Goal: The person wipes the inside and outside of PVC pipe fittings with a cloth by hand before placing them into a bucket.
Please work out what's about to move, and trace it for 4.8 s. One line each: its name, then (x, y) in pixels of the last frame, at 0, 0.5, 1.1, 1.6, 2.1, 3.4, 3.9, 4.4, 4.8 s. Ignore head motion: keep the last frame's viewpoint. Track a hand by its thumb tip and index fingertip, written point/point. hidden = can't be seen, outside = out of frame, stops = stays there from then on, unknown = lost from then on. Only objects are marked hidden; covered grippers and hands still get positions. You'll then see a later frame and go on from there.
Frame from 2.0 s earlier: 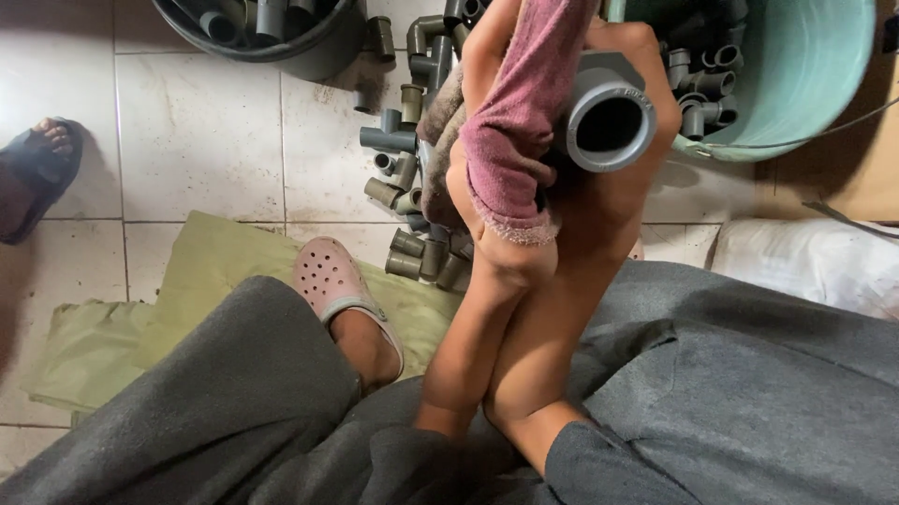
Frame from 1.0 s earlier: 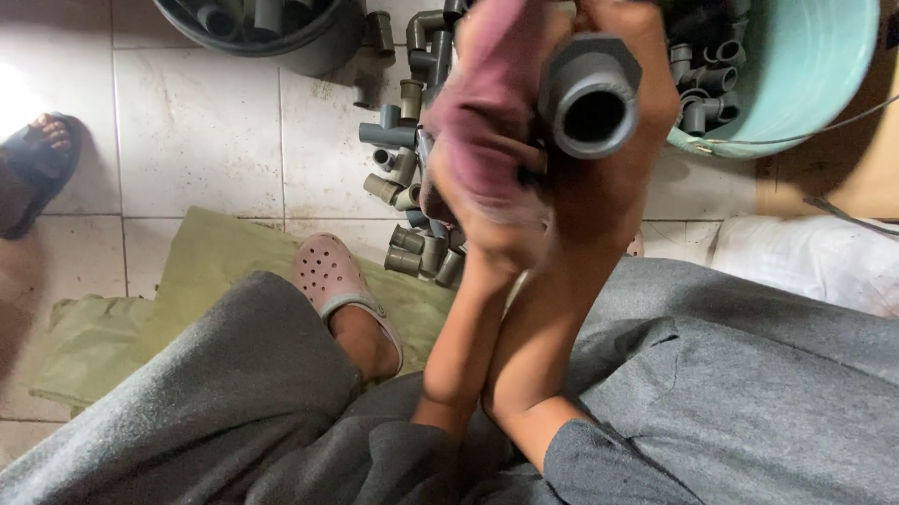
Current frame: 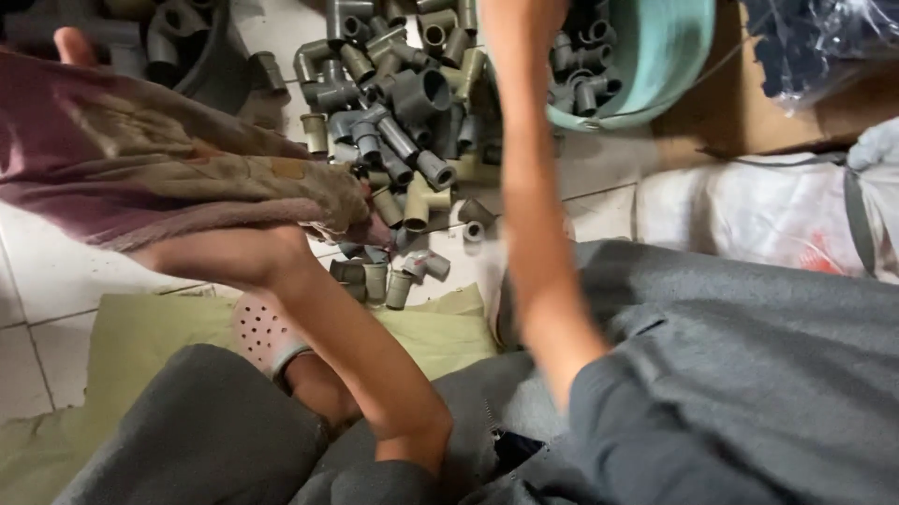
stained pink cloth: (169, 161) (186, 137) (214, 163) (296, 142) (339, 167) (314, 154) (319, 150) stops
gray threaded PVC fitting: hidden hidden hidden (313, 92) (315, 108) (296, 94) (290, 81) (307, 100) (316, 102)
left hand: (182, 214)/(105, 152) (141, 214)/(83, 147) (245, 120)/(65, 36) (327, 108)/(208, 32) (265, 93)/(286, 150) (262, 102)/(273, 149) (270, 98)/(284, 152) (274, 110)/(276, 148) (284, 96)/(294, 148)

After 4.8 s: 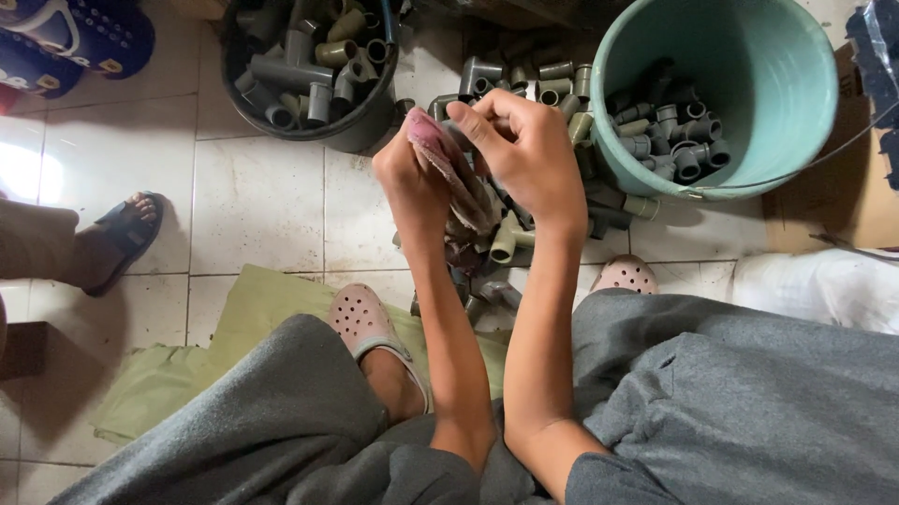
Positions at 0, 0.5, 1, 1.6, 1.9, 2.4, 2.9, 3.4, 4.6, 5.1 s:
gray threaded PVC fitting: (457, 130) (455, 121) (455, 123) (450, 126) (447, 127) (445, 125) (450, 118) (447, 118) (435, 118) (443, 118)
left hand: (433, 125)/(431, 161) (432, 123)/(433, 156) (436, 118)/(441, 155) (433, 117)/(439, 154) (422, 118)/(430, 153) (427, 123)/(425, 159) (423, 117)/(426, 154) (423, 120)/(425, 157) (397, 121)/(417, 155) (409, 119)/(423, 160)
right hand: (450, 110)/(471, 143) (454, 125)/(457, 101) (456, 106)/(478, 125) (448, 101)/(488, 131) (448, 102)/(463, 130) (440, 115)/(450, 121) (443, 112)/(446, 110) (434, 123)/(439, 94) (439, 128)/(439, 99) (441, 116)/(453, 119)

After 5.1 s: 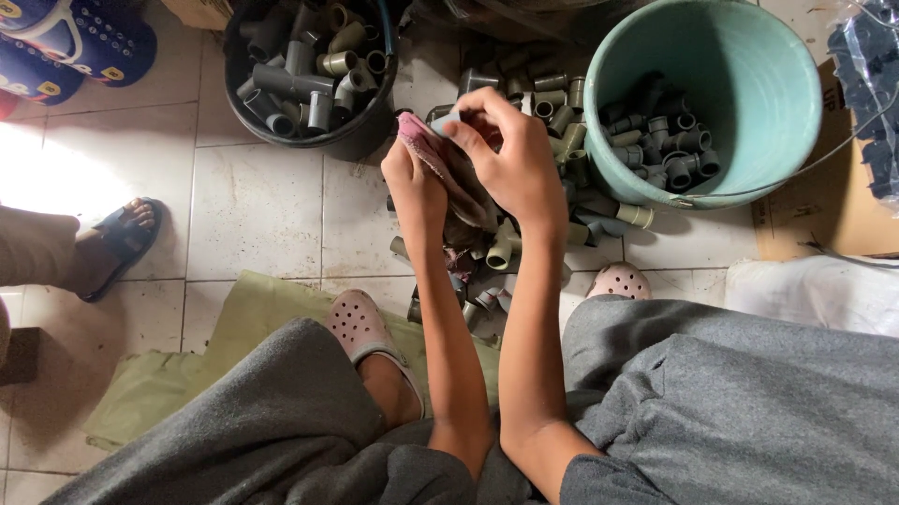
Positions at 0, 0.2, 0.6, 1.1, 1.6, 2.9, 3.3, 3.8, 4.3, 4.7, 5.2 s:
stained pink cloth: (447, 171) (443, 172) (438, 161) (445, 149) (458, 147) (468, 158) (475, 160) (463, 160) (441, 163) stops
gray threaded PVC fitting: (445, 125) (444, 129) (465, 90) (472, 98) (472, 109) hidden (482, 121) (460, 118) (443, 131) (455, 123) (454, 131)
left hand: (413, 126)/(425, 165) (407, 128)/(426, 161) (405, 127)/(424, 134) (446, 126)/(427, 80) (463, 128)/(437, 81) (445, 118)/(458, 153) (433, 121)/(451, 154) (433, 120)/(447, 142) (403, 126)/(427, 148) (403, 127)/(424, 146) (399, 126)/(428, 140)
right hand: (444, 122)/(455, 125) (456, 140)/(444, 117) (474, 92)/(483, 50) (461, 99)/(464, 80) (467, 103)/(459, 108) (467, 112)/(474, 74) (489, 103)/(471, 113) (463, 124)/(457, 109) (448, 125)/(451, 126) (450, 121)/(494, 160) (451, 145)/(456, 135)

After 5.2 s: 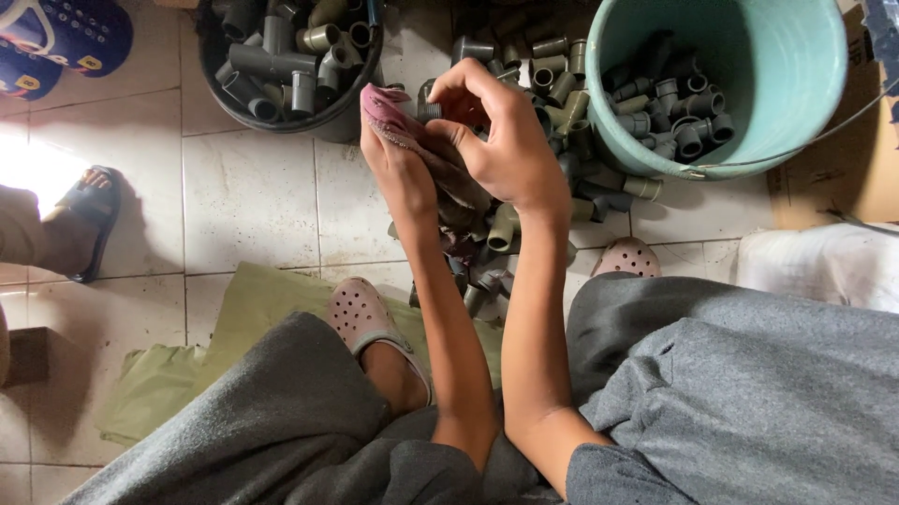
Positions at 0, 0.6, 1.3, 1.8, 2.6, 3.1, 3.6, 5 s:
stained pink cloth: (419, 143) (434, 139) (437, 135) (437, 145) (439, 142) (445, 126) (438, 109) (429, 126)
gray threaded PVC fitting: (430, 102) (435, 103) (436, 96) (431, 97) (431, 95) (453, 85) (450, 84) (442, 97)
left hand: (368, 100)/(404, 114) (388, 98)/(413, 124) (394, 98)/(414, 129) (401, 98)/(418, 134) (404, 97)/(424, 129) (418, 92)/(420, 68) (418, 106)/(406, 60) (403, 106)/(400, 76)
right hand: (428, 119)/(432, 108) (437, 96)/(444, 111) (440, 75)/(482, 123) (433, 106)/(438, 111) (434, 88)/(486, 135) (460, 73)/(473, 111) (456, 87)/(458, 93) (449, 108)/(443, 93)

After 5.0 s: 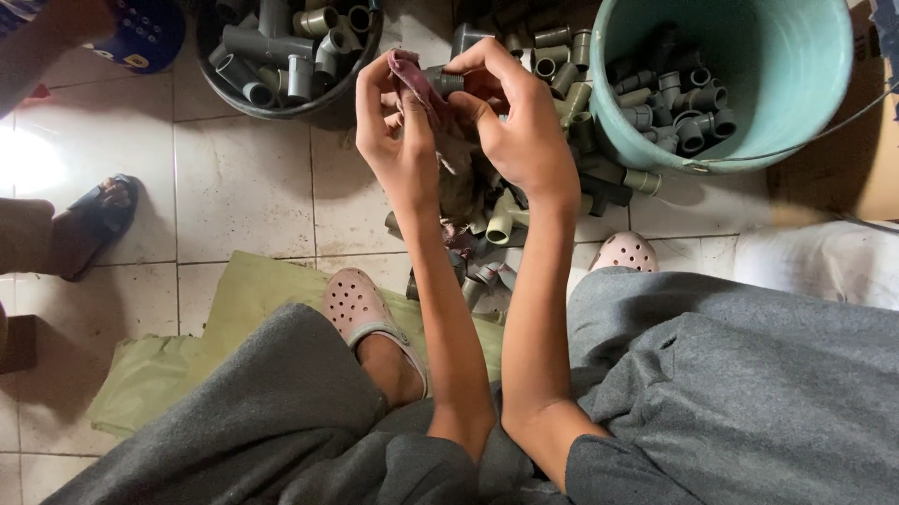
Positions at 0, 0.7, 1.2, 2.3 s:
left hand: (406, 90)/(403, 59) (407, 88)/(410, 72) (419, 86)/(424, 65) (405, 86)/(426, 110)
right hand: (454, 93)/(448, 78) (451, 84)/(448, 80) (449, 78)/(452, 87) (452, 80)/(455, 94)

